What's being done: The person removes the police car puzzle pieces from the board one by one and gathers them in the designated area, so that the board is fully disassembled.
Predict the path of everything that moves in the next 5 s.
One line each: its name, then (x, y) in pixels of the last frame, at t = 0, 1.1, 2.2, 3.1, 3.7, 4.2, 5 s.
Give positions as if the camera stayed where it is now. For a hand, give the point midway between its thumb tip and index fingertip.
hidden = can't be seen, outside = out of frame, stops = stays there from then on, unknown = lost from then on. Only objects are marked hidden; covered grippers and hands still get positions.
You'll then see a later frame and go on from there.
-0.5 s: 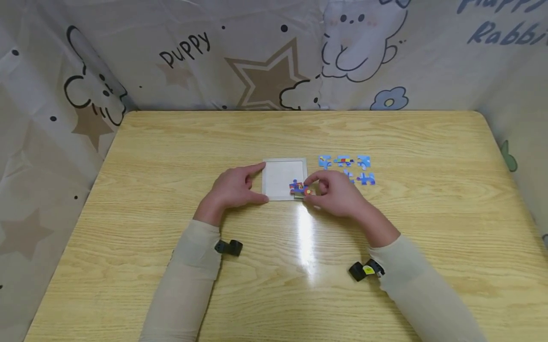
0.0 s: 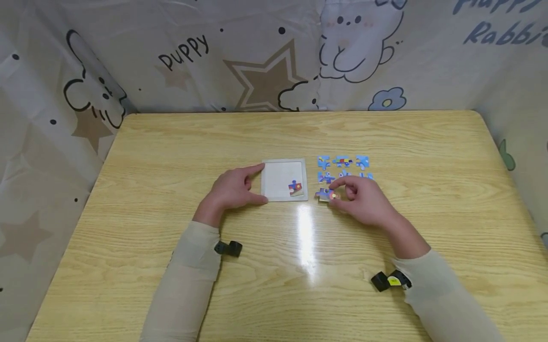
blue puzzle piece with orange-dotted tab: (326, 196) (347, 198) hidden hidden hidden hidden hidden
blue and red corner puzzle piece: (295, 188) (295, 188) (295, 188) (294, 187) (293, 186) (296, 185) (330, 186)
right hand: (328, 195) (348, 198) (316, 190) (298, 189) (297, 187) (299, 186) (333, 189)

